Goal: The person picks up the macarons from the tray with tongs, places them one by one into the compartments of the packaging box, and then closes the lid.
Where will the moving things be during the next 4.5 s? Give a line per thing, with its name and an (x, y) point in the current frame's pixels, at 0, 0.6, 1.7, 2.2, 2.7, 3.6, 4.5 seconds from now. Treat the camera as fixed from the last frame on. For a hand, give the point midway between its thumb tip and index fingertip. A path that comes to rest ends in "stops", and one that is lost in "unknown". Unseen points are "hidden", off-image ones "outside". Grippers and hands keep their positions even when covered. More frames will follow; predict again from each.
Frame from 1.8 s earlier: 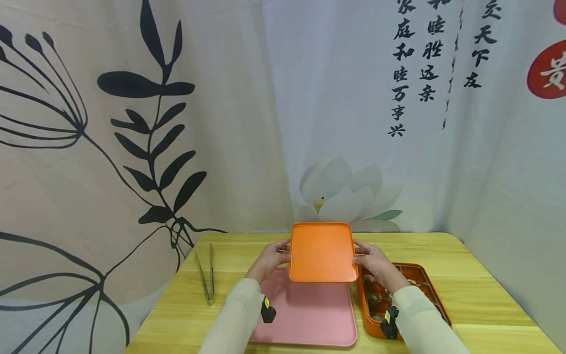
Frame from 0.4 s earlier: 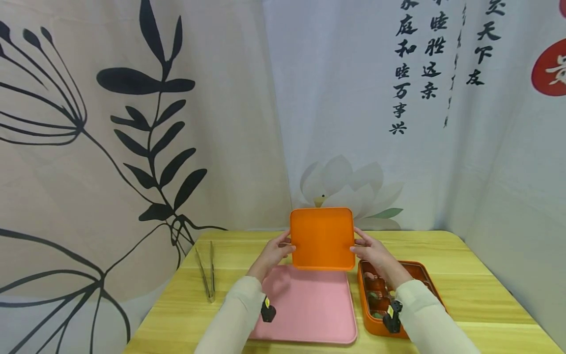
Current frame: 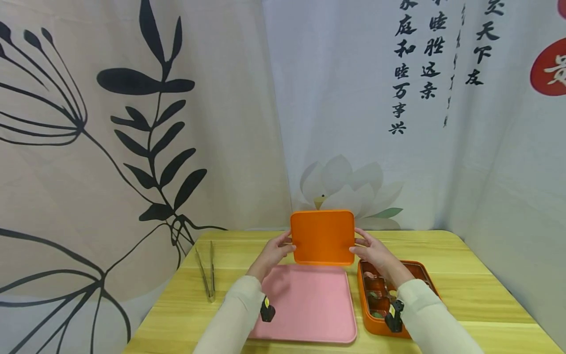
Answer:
orange square box lid: (323, 238) (327, 238) (339, 245) (343, 247) (343, 251) (361, 252) (386, 266)
left hand: (289, 237) (294, 242) (303, 247) (306, 248) (308, 249) (325, 252) (349, 271)
right hand: (347, 237) (349, 240) (365, 249) (369, 248) (371, 249) (388, 259) (416, 278)

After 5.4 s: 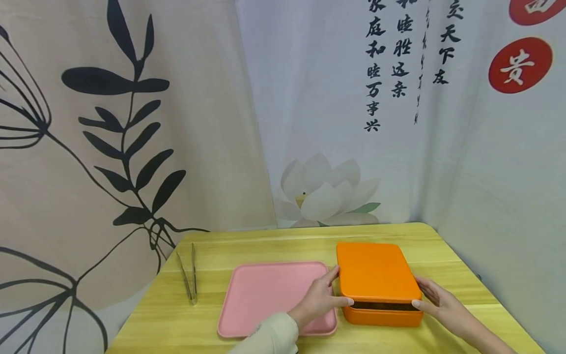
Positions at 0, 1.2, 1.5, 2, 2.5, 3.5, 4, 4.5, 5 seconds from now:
orange square box lid: (377, 271) (379, 278) (379, 280) (379, 280) (380, 279) (379, 284) stops
left hand: (340, 281) (344, 287) (343, 289) (343, 289) (344, 289) (339, 280) (340, 264) (339, 265) (338, 274)
right hand: (407, 287) (409, 296) (409, 297) (408, 297) (408, 298) (408, 286) (399, 270) (397, 270) (397, 276)

